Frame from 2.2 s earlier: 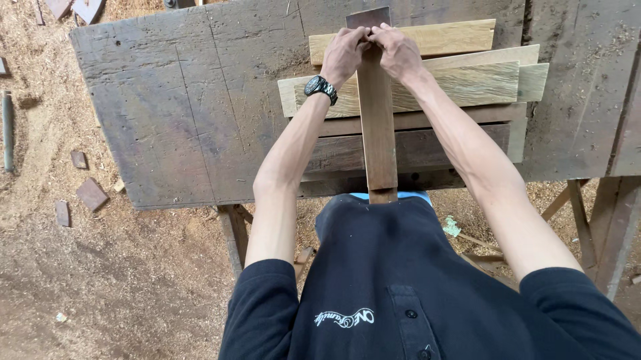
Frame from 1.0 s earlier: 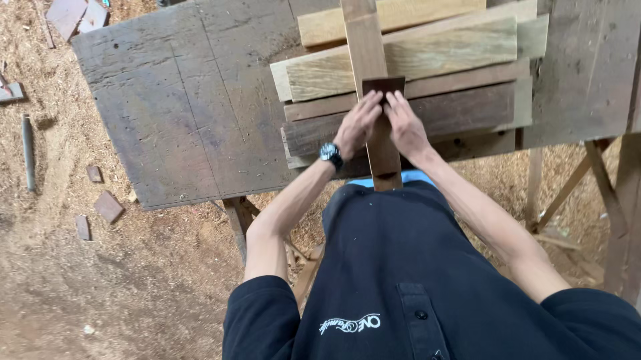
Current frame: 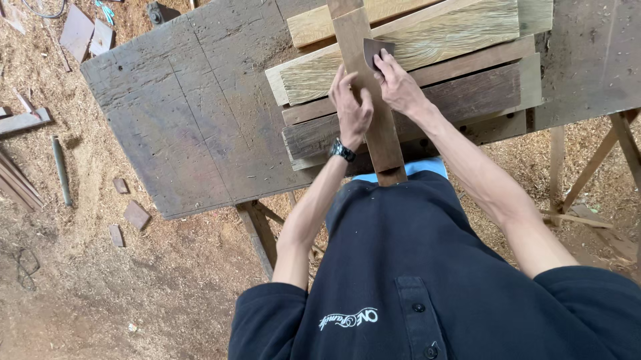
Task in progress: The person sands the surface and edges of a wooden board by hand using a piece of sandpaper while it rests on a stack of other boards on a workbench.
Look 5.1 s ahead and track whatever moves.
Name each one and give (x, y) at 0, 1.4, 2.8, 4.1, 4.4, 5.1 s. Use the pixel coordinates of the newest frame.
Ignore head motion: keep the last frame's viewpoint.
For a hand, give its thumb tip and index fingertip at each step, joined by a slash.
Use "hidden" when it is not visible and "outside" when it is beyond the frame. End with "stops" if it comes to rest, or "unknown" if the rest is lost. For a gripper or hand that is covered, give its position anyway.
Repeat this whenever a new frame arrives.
dark brown sandpaper piece: (378, 53) (359, 13) (374, 54) (372, 34) (376, 11) (381, 20)
left hand: (362, 92)/(355, 75) (378, 87)/(350, 70) (375, 94)/(357, 70) (375, 86)/(350, 68) (379, 88)/(353, 62) (382, 83)/(357, 59)
right hand: (377, 73)/(376, 54) (353, 42)/(348, 19) (373, 80)/(366, 57) (369, 56)/(363, 33) (376, 36)/(369, 11) (380, 45)/(375, 22)

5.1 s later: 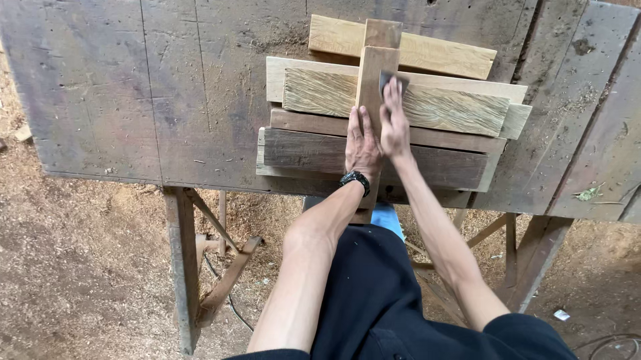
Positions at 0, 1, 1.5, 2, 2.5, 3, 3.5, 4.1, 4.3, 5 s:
dark brown sandpaper piece: (394, 84) (407, 51) (405, 55) (400, 78) (391, 87) (388, 113) (387, 114) (386, 128) (394, 97) (383, 111)
right hand: (385, 106)/(388, 84) (408, 58)/(396, 53) (405, 61)/(394, 67) (400, 79)/(387, 83) (391, 105)/(389, 87) (389, 126)/(387, 108) (392, 118)/(379, 115) (388, 130)/(378, 136) (389, 105)/(385, 90) (380, 135)/(382, 115)

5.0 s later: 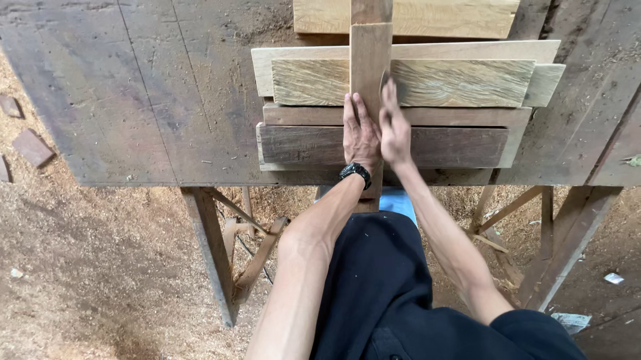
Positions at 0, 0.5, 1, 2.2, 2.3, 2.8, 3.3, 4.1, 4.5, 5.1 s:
dark brown sandpaper piece: (387, 84) (394, 67) (397, 27) (409, 62) (407, 83) (392, 103) (399, 102) (392, 118) (394, 104) (404, 122)
left hand: (376, 119)/(354, 95) (374, 121)/(353, 94) (369, 117)/(352, 91) (374, 105)/(357, 81) (375, 100)/(358, 77) (372, 94)/(352, 73) (369, 103)/(351, 81) (365, 105)/(354, 82) stops
right hand: (385, 112)/(386, 89) (384, 90)/(380, 65) (381, 49)/(379, 20) (414, 67)/(403, 70) (413, 93)/(404, 93) (393, 108)/(394, 86) (409, 96)/(395, 82) (387, 128)/(382, 107) (382, 119)/(382, 97) (384, 136)/(385, 110)

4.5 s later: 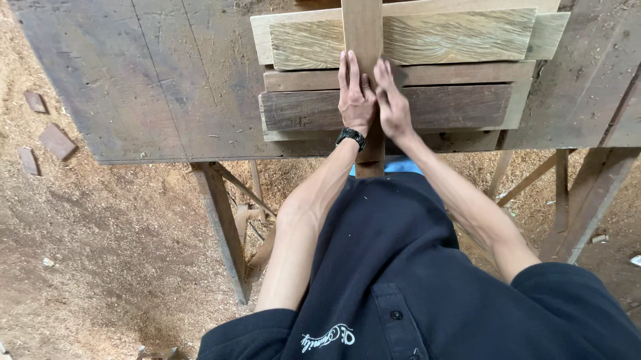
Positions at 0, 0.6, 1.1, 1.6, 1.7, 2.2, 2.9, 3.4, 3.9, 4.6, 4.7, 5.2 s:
dark brown sandpaper piece: (393, 73) (403, 89) (404, 45) (395, 96) (401, 64) (402, 102) (393, 83) (396, 100) (398, 93) (402, 85) (400, 105) (403, 67)
right hand: (381, 89)/(380, 66) (383, 105)/(383, 78) (382, 57)/(381, 31) (384, 108)/(384, 84) (387, 70)/(388, 45) (385, 111)/(385, 87) (402, 76)/(394, 57) (404, 89)/(392, 73) (387, 100)/(387, 76) (382, 109)/(380, 83) (382, 120)/(383, 95) (382, 89)/(379, 64)

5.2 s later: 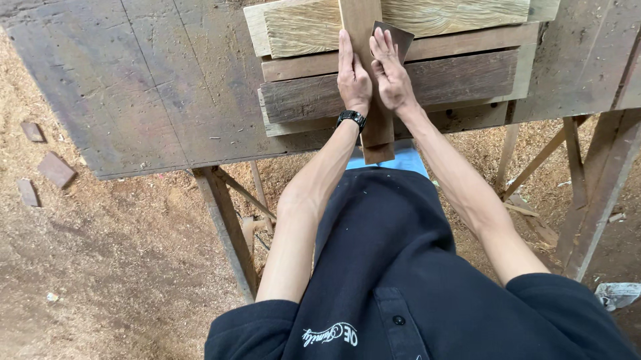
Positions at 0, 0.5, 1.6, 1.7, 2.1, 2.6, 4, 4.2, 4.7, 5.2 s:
dark brown sandpaper piece: (395, 41) (392, 40) outside outside (391, 79) outside (392, 83) (385, 7) (387, 46) (395, 45)
right hand: (376, 66)/(371, 40) (373, 63)/(369, 39) outside outside (376, 100)/(375, 78) outside (377, 104)/(374, 79) (373, 24)/outside (379, 67)/(378, 41) (414, 26)/(393, 17)

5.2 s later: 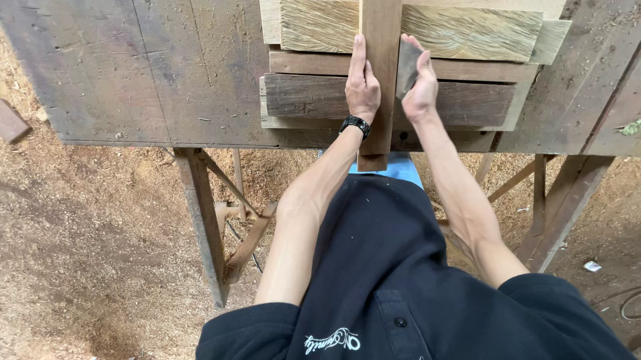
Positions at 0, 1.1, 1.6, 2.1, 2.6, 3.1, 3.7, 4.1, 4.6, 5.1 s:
dark brown sandpaper piece: (408, 66) (413, 81) (392, 95) (397, 120) (399, 129) (406, 91) (397, 107) (412, 24) (396, 73) outside
left hand: (364, 63)/(359, 34) (377, 87)/(364, 59) (375, 87)/(367, 62) (372, 85)/(364, 61) (375, 85)/(367, 60) (372, 69)/(369, 42) (370, 68)/(365, 44) (369, 72)/(366, 47) (369, 73)/(365, 48) (371, 65)/(369, 40)
right hand: (430, 51)/(409, 38) (409, 87)/(402, 77) (390, 113)/(394, 94) (388, 138)/(389, 117) (394, 149)/(387, 125) (396, 114)/(395, 87) (386, 126)/(388, 103) (397, 43)/(406, 15) (388, 98)/(392, 71) outside

